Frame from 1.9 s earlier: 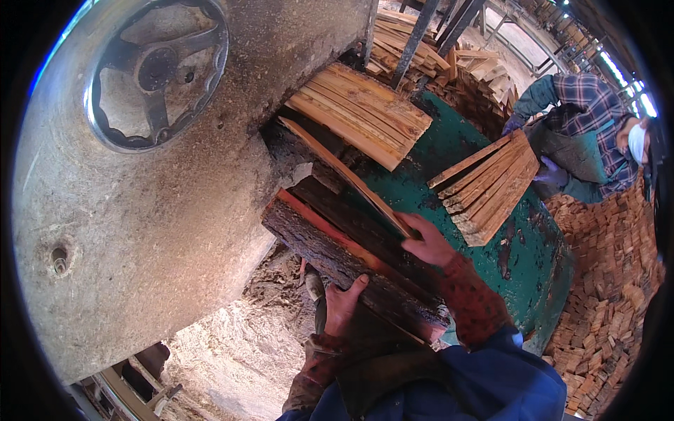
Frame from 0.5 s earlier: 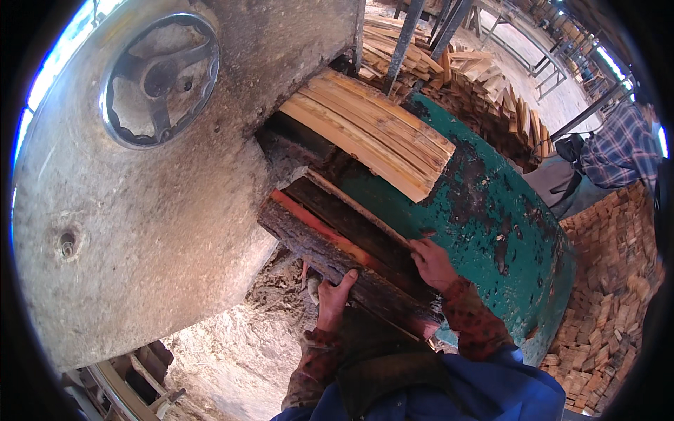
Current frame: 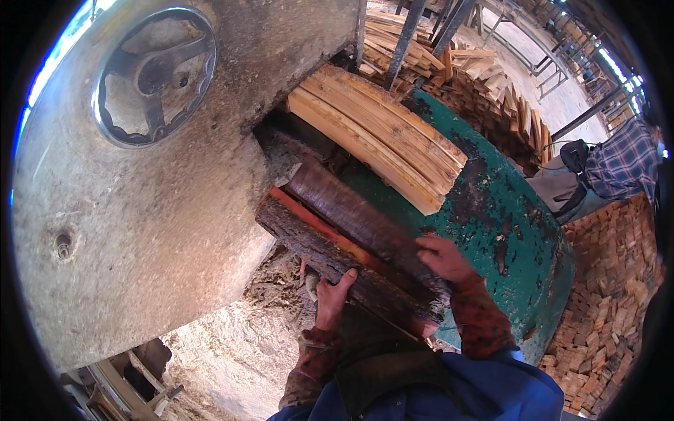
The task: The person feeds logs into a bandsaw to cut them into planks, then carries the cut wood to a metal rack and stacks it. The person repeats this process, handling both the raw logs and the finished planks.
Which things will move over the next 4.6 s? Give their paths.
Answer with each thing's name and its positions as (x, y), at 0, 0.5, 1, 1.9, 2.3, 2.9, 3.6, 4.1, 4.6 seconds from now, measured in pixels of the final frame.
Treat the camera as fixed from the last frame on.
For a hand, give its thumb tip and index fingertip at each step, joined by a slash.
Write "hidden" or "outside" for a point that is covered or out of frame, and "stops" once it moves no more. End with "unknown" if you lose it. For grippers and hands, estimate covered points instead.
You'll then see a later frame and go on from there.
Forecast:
thin dark bark slab: (363, 223) (352, 223) (350, 221) (346, 219) (334, 209) (335, 209) (358, 230) hidden hidden
reddish slab with pale tip: hidden hidden (297, 112) (297, 112) (297, 112) (303, 131) (366, 205) (354, 246) (358, 243)
right hand: (420, 253)/(415, 240) (396, 271)/(396, 240) (395, 275)/(399, 244) (360, 204)/(367, 179) (335, 159)/(359, 134) (325, 153)/(332, 143) (439, 249)/(437, 241) (431, 290)/(434, 270) (393, 294)/(398, 262)

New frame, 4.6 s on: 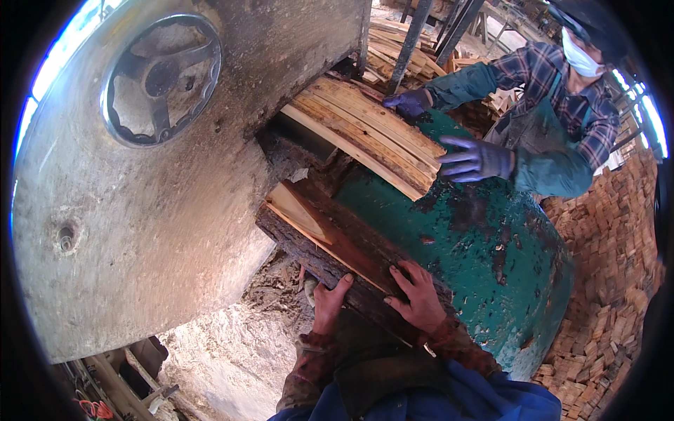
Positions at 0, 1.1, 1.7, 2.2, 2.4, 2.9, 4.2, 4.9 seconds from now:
reddish slab with pale tip: (353, 247) (370, 241) (366, 247) (358, 249) (364, 246) (351, 241) (349, 246) (356, 242)
narrow mottled bark slab: hidden (469, 220) (469, 220) (455, 211) (449, 186) (447, 184) (354, 221) (372, 232)
thin pale-edged bark slab: hidden hidden hidden hidden hidden hidden (411, 196) (430, 219)
left hand: (350, 275)/(341, 270) (342, 277)/(334, 273) (339, 279)/(330, 275) (337, 282)/(328, 282) (339, 281)/(333, 278) (344, 282)/(336, 277) (349, 280)/(340, 278) (344, 283)/(336, 279)
right hand: (390, 300)/(394, 269) (387, 301)/(392, 269) (443, 251)/(452, 247) (446, 206)/(474, 204) (434, 191)/(464, 190) (456, 200)/(464, 175) (391, 253)/(386, 229) (434, 259)/(452, 232)

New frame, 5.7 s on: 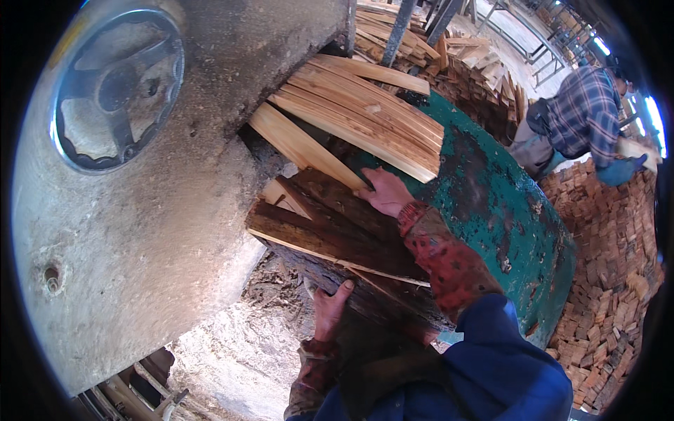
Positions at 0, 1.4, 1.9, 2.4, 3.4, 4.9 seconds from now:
bundle of bark-covered slabs: (342, 253) (353, 258) (352, 253) (350, 254) (348, 256) (357, 257)
thin pale-edged bark slab: (335, 244) (352, 250) (336, 244) (348, 244) (352, 248) (359, 246)
wide slab with pale face: (311, 153) (375, 205) (360, 222) (367, 219) (355, 220) (368, 227)
narrow pale wood strip: hidden hidden (308, 122) (308, 122) (315, 132) (409, 226)
left hand: (348, 282)/(339, 277) (346, 282)/(338, 280) (347, 283)/(338, 279) (347, 283)/(340, 278) (351, 285)/(339, 280) (330, 278)/(329, 275)
right hand: (358, 191)/(365, 171) (411, 256)/(411, 215) (418, 281)/(415, 229) (418, 286)/(420, 240) (373, 171)/(369, 144) (411, 233)/(408, 214)

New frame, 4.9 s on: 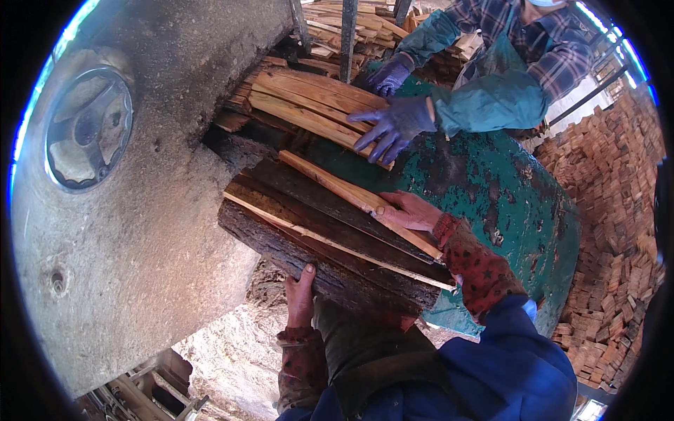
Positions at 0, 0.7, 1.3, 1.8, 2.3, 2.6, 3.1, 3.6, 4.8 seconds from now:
bundle of bark-covered slabs: (332, 242) (316, 269) (322, 296) (343, 322) (435, 380) (475, 419) outside outside outside
narrow pale wood strip: (360, 202) (364, 276) (372, 309) (384, 342) (436, 388) outside outside outside outside
left hand: (307, 266)/(310, 264) (280, 270)/(297, 256) (281, 290)/(301, 278) (292, 315)/(313, 305) unknown
right hand: (380, 212)/(382, 194) (379, 283)/(387, 274) (385, 310)/(377, 297) (374, 354)/(375, 332) (411, 391)/(418, 368) outside/(447, 408) outside outside outside

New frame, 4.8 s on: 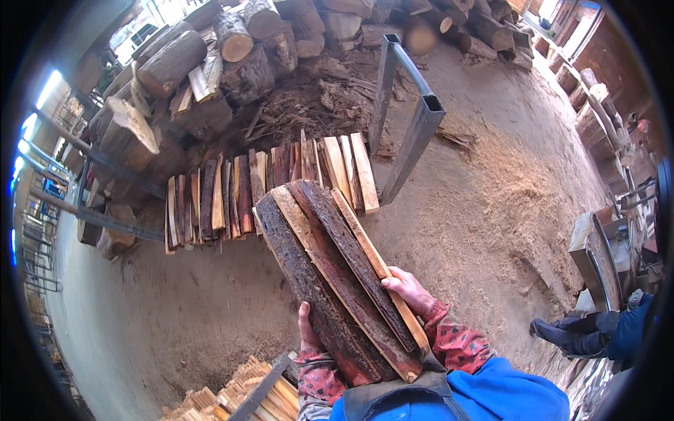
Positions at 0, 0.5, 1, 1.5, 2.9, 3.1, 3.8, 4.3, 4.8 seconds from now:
bundle of bark-covered slabs: (339, 279) (354, 204) (339, 167) (354, 161) (359, 165) (359, 165) (359, 165) hidden hidden
narrow pale wood strip: (381, 268) (385, 210) (366, 180) (374, 159) (375, 169) (375, 169) hidden hidden hidden
left hand: (300, 303)/(321, 291) (319, 233)/(335, 234) (317, 186)/(329, 193) (350, 178)/(339, 185) (312, 241)/(306, 245) (315, 240)/(311, 243) (354, 253)/(348, 255) (417, 283)/(409, 276) (484, 343)/(479, 337)
right hand: (382, 281)/(377, 274) (386, 223)/(384, 226) (367, 189)/(366, 196) (366, 188)/(382, 177) (345, 261)/(355, 262) (351, 267)/(360, 267) (399, 342)/(399, 344) (435, 376)/(431, 376) outside

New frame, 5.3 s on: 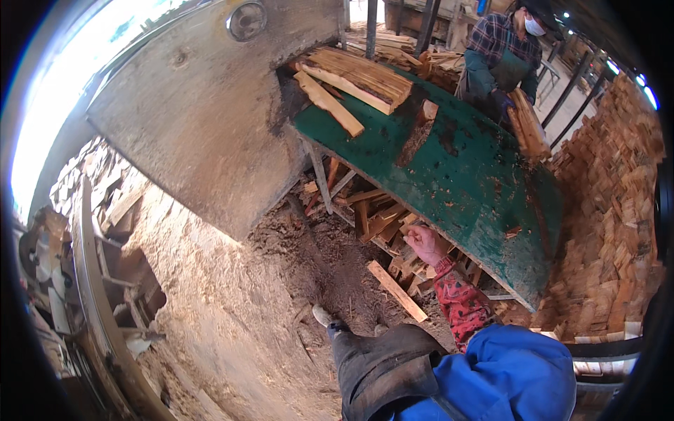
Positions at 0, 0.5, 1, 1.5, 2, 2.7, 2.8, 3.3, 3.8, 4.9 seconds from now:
brown bark slab with pale tip: (417, 134) (417, 134) (425, 140) (440, 164) (338, 89) (311, 106) (305, 106) (306, 118) (304, 118) (299, 116)
pale wavy-edged plank: (329, 103) (329, 103) (329, 103) (329, 103) (329, 103) (304, 111) (297, 111) (292, 119) stops
tapered pale plank: hidden hidden hidden hidden hidden hidden hidden (312, 85) (311, 96) (313, 119)
left hand: (347, 397)/(345, 399) (249, 311)/(250, 314) (269, 263)/(274, 269) (279, 219)/(282, 227) (273, 185)/(276, 193) (310, 141)/(315, 147) (312, 137)/(318, 142) (314, 138)/(316, 140) stops
right hand: (407, 238)/(409, 228) (415, 192)/(426, 189) (424, 145)/(446, 137) (450, 182)/(462, 179) (350, 130)/(364, 108) (322, 145)/(334, 127) (316, 147)/(327, 129) (318, 120)/(326, 106) (330, 123)/(333, 107) (306, 104)/(310, 95)

